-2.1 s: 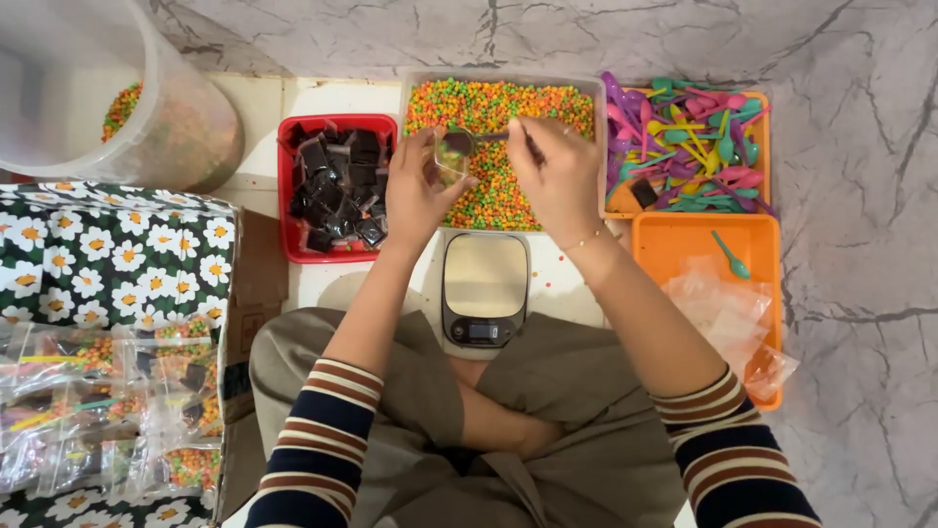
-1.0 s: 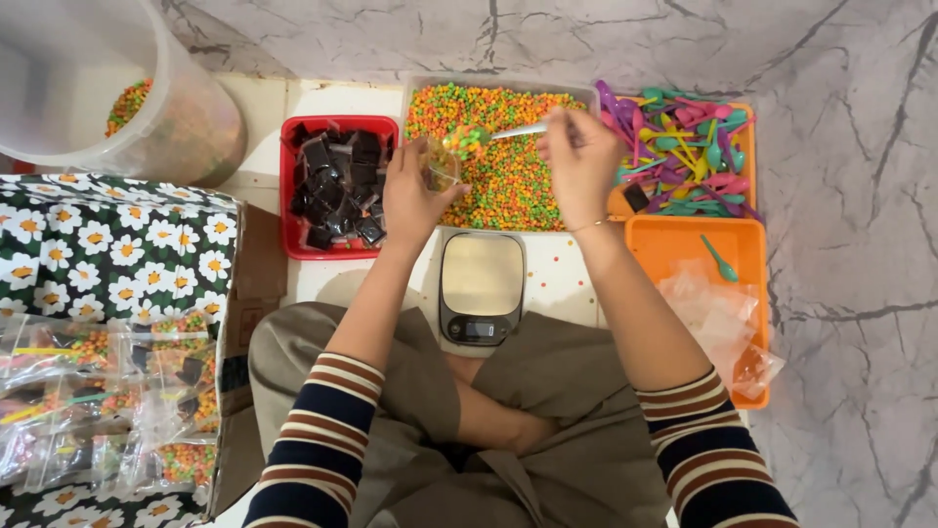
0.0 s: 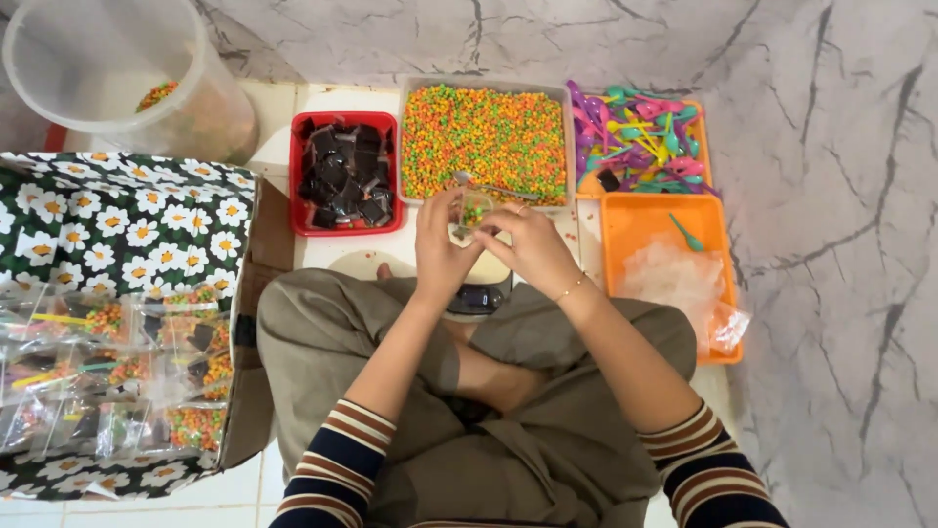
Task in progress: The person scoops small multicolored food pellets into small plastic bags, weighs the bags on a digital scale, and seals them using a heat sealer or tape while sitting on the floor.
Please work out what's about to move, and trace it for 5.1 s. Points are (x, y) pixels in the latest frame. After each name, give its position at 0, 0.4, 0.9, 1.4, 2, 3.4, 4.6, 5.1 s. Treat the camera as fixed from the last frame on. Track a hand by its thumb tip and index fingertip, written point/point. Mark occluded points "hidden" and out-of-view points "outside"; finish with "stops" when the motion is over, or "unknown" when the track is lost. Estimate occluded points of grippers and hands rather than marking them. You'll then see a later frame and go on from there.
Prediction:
small clear zip bag: (471, 214) (474, 227) (495, 221) (486, 230) (486, 230) (456, 202) (353, 207) (379, 206)
left hand: (496, 232)/(464, 189) (472, 258)/(455, 210) (333, 280)/(294, 263) (326, 274)/(309, 267) (320, 283)/(310, 280) (451, 240)/(435, 177) (358, 220)/(321, 178) (386, 221)/(353, 181)
right hand: (480, 238)/(480, 232) (501, 237)/(501, 236) (528, 228)/(527, 228) (561, 246)/(561, 227) (608, 275)/(593, 267) (439, 217)/(446, 213) (388, 223)/(396, 204) (408, 189)/(403, 152)

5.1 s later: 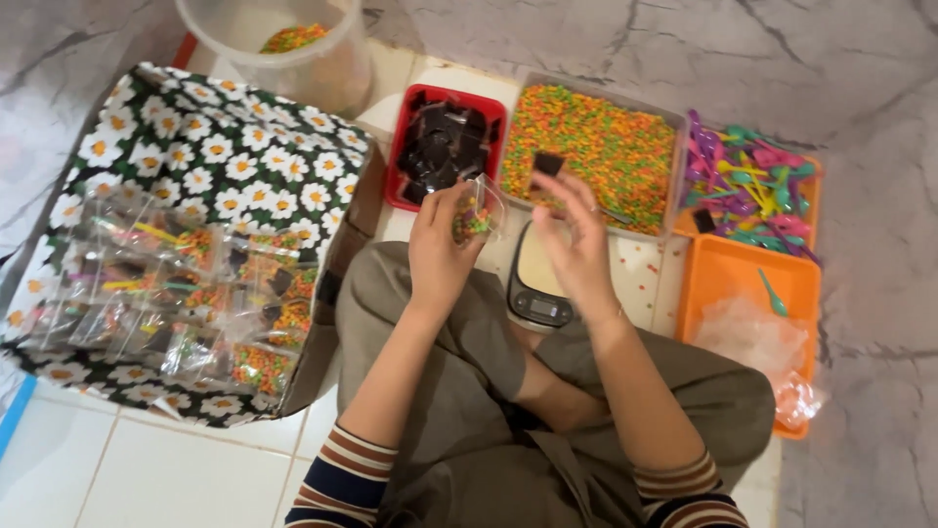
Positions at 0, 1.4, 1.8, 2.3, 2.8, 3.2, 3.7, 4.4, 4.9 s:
small clear zip bag: (476, 214) (636, 460) (605, 502) outside (594, 517) (467, 487) (194, 286) (144, 216) (160, 212)
small dark chocolate packet: (548, 164) (647, 476) (626, 516) outside (599, 517) (469, 481) (189, 263) hidden hidden
left hand: (488, 233)/(471, 187) (655, 477)/(654, 455) outside/(649, 518) outside outside (449, 487)/(460, 485) (164, 252)/(168, 236) (105, 206)/(108, 203) (101, 207)/(103, 202)
right hand: (531, 210)/(533, 172) (666, 472)/(688, 452) (651, 501)/(661, 491) (648, 523)/(661, 519) (625, 499)/(640, 493) (498, 448)/(505, 439) (455, 356)/(444, 297) (687, 335)/(689, 304) (673, 368)/(673, 344)

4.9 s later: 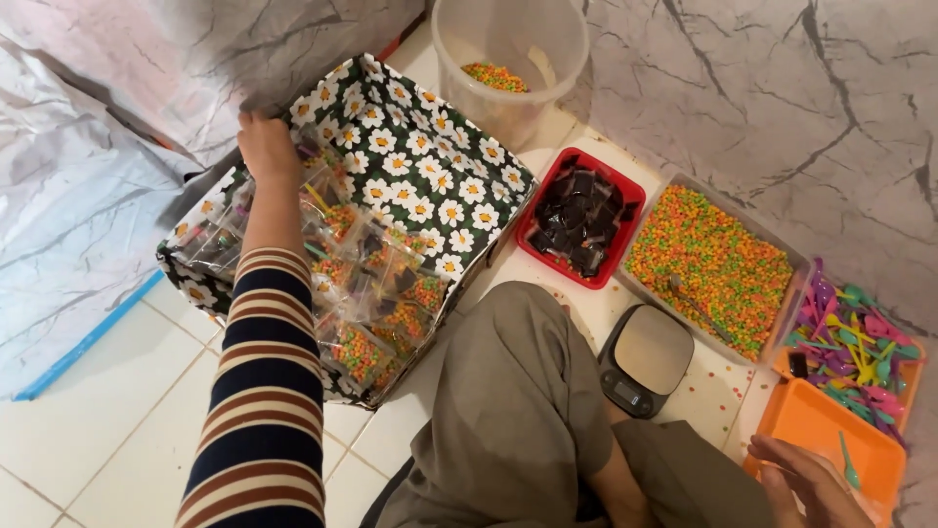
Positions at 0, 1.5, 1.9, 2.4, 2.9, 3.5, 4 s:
small clear zip bag: (318, 158) hidden (347, 143) stops
small clear zip bag: hidden hidden hidden (782, 467) (926, 490) (923, 485) (896, 485)
left hand: (271, 136)/(272, 132) (636, 336)/(629, 336) (726, 399)/(731, 396) (834, 467)/(842, 451) (900, 463)/(859, 418) (913, 510)/(915, 502) (902, 520)/(884, 507)
right hand: (766, 476)/(769, 453) outside (848, 521)/(855, 508) (793, 444)/(797, 440) outside (913, 521)/outside (896, 525)/(874, 520)

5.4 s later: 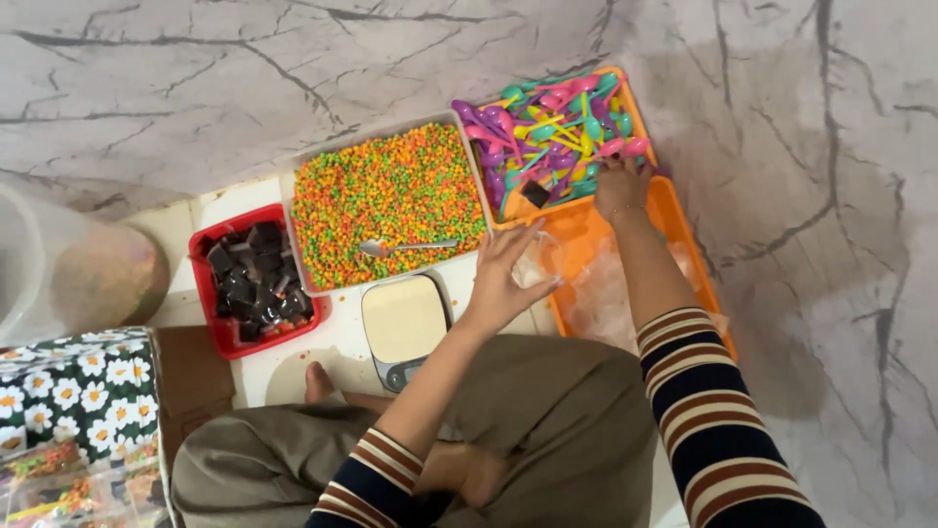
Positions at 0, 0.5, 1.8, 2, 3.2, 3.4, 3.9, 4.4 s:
metal spoon: (405, 246) (405, 246) (405, 246) (408, 229) (374, 197) (405, 212) (368, 160) (368, 180)
small clear zip bag: (535, 261) (532, 269) (336, 365) (293, 305) (271, 239) (273, 235) (312, 228) (324, 224)
purple plastic spoon: (623, 164) (637, 184) (335, 370) (291, 312) hidden hidden hidden hidden
left hand: (560, 287)/(543, 220) (562, 295)/(532, 227) (367, 362)/(318, 329) (326, 311)/(280, 278) (296, 247)/(250, 218) (300, 246)/(254, 215) (336, 238)/(298, 210) (349, 235)/(300, 200)
right hand: (603, 181)/(599, 172) (628, 189)/(662, 170) (418, 285)/(421, 273) (436, 237)/(437, 233) (375, 191)/(374, 190) (416, 195)/(412, 197) (388, 126)/(386, 140) (372, 175)/(367, 173)

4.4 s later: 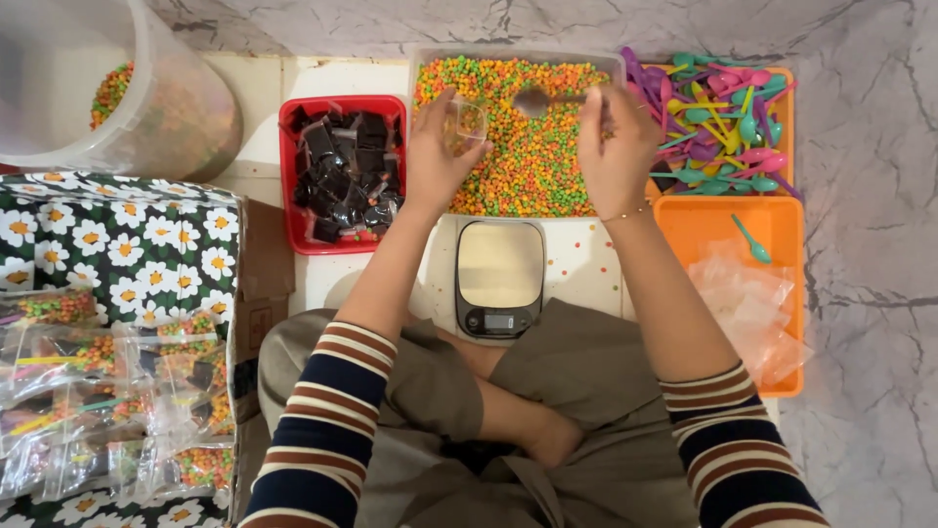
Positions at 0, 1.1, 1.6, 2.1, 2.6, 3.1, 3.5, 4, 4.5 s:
metal spoon: (563, 100) (533, 99) (524, 176) (568, 98) (563, 129) (548, 153) (517, 125) (543, 189) (525, 161)
small clear zip bag: (465, 128) (475, 132) (466, 129) (475, 134) (472, 135) (467, 140) (473, 142) (468, 195) (513, 345)
left hand: (485, 149)/(452, 91) (497, 155)/(458, 101) (492, 138)/(455, 100) (496, 157)/(455, 98) (487, 139)/(468, 117) (485, 156)/(450, 104) (492, 163)/(450, 110) (502, 196)/(444, 149) (539, 298)/(491, 236)
right hand: (593, 98)/(587, 93) (562, 80)/(551, 95) (547, 169)/(538, 173) (632, 81)/(614, 89) (589, 122)/(579, 132) (599, 155)/(589, 155) (548, 114)/(531, 122) (581, 196)/(613, 173) (535, 299)/(533, 303)

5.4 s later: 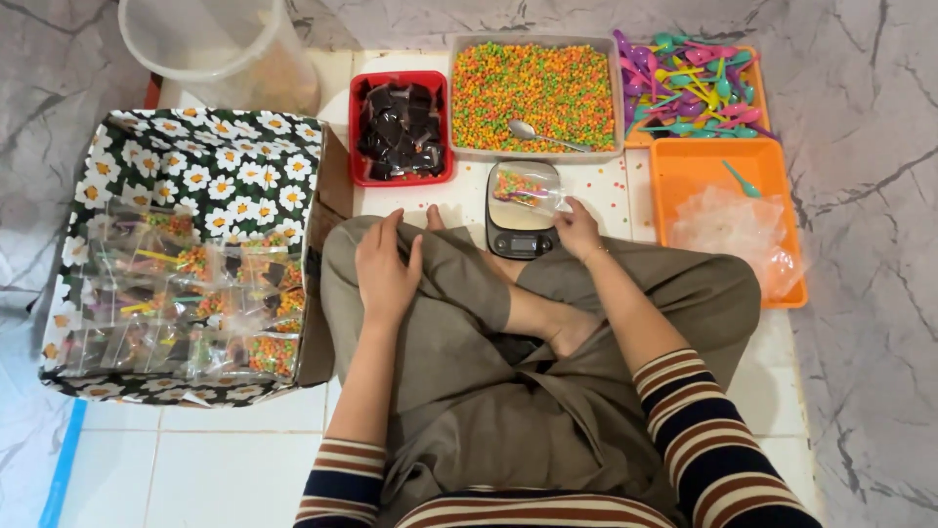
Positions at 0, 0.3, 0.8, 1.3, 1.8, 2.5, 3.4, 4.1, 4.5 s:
small clear zip bag: (528, 191) (522, 192) (522, 192) (522, 192) (522, 187) (409, 128) (311, 159) (512, 197) (587, 296)
small dark chocolate packet: hidden hidden hidden hidden hidden hidden (428, 154) (520, 209) (563, 293)
left hand: (421, 238)/(402, 211) (416, 237)/(401, 216) (417, 241)/(411, 236) (414, 239)/(412, 237) (418, 230)/(416, 232) (432, 172)/(408, 110) (341, 169)/(291, 127) (524, 233)/(523, 175) (599, 317)/(595, 273)
right hand: (555, 217)/(567, 199) (647, 226)/(649, 210) (662, 226)/(659, 215) (629, 228)/(628, 223) (557, 202)/(564, 199) (446, 144)/(438, 136) (432, 170)/(433, 166) (512, 234)/(517, 220) (591, 311)/(606, 307)

